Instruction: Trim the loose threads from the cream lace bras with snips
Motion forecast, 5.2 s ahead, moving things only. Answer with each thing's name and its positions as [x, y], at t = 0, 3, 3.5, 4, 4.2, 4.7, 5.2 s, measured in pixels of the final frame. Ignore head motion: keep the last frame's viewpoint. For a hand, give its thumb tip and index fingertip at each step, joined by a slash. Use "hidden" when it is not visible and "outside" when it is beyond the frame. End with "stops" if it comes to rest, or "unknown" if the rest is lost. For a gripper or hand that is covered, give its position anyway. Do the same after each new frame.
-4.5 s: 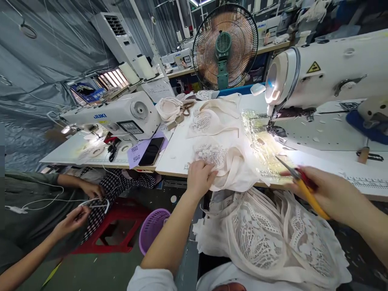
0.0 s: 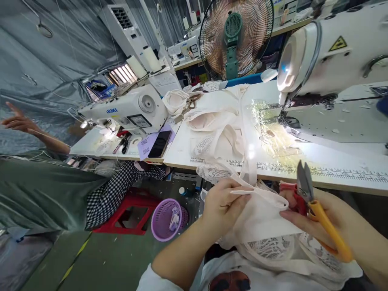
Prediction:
orange and red handled scissors: [312, 206] hidden hidden hidden [337, 224] [317, 211] [346, 208]
cream lace bra: [267, 230] [274, 230] [292, 226] [311, 227] [300, 239] [289, 230] [302, 237]
left hand: [248, 194]/[257, 192] [283, 200]/[271, 180] [281, 190]/[281, 196] [289, 215]/[306, 199] [309, 218]/[310, 216] [296, 195]/[280, 196] [313, 187]/[287, 192]

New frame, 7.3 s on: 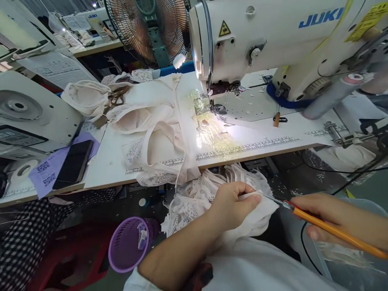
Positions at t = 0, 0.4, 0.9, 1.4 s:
orange and red handled scissors: [303, 214] [305, 212] [304, 212] [310, 196]
left hand: [260, 197]/[254, 206] [266, 201]/[256, 203] [264, 200]/[254, 203] [255, 192]/[251, 197]
right hand: [300, 232]/[312, 228] [307, 234]/[311, 229] [299, 233]/[316, 227] [282, 205]/[280, 196]

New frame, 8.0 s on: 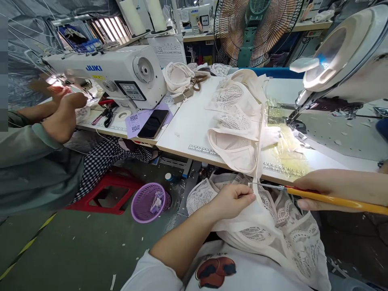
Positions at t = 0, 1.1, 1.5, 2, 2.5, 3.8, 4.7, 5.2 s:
orange and red handled scissors: [303, 194] [316, 217] [310, 208] [303, 201] [327, 230] [338, 234] [326, 229] [320, 234]
cream lace bra: [258, 226] [280, 228] [287, 237] [309, 244] [297, 238] [293, 230] [286, 228] [292, 238]
left hand: [257, 197]/[245, 205] [265, 194]/[264, 190] [279, 206]/[279, 184] [304, 225]/[327, 205] [290, 211]/[291, 187] [279, 197]/[273, 208] [269, 193]/[265, 193] [298, 223]/[292, 226]
right hand: [294, 204]/[307, 203] [289, 216]/[298, 217] [290, 220]/[293, 222] [299, 210]/[306, 207] [305, 228]/[307, 218] [307, 221]/[305, 218] [302, 217]/[304, 226] [298, 226]/[300, 230]

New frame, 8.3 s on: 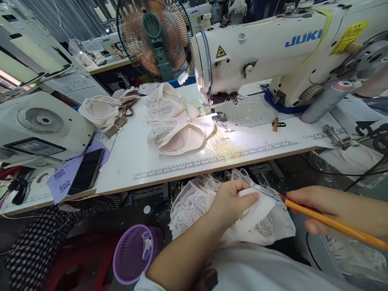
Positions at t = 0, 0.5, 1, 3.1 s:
orange and red handled scissors: [295, 206] [294, 209] [307, 194] hidden
cream lace bra: [258, 218] [257, 217] [256, 218] [223, 214]
cream lace bra: [175, 123] [175, 123] [175, 123] [166, 136]
left hand: [263, 196]/[254, 196] [263, 194]/[252, 195] [257, 192]/[248, 194] [170, 156]/[171, 153]
right hand: [297, 227]/[302, 224] [283, 221]/[300, 222] [276, 206]/[281, 200] unknown

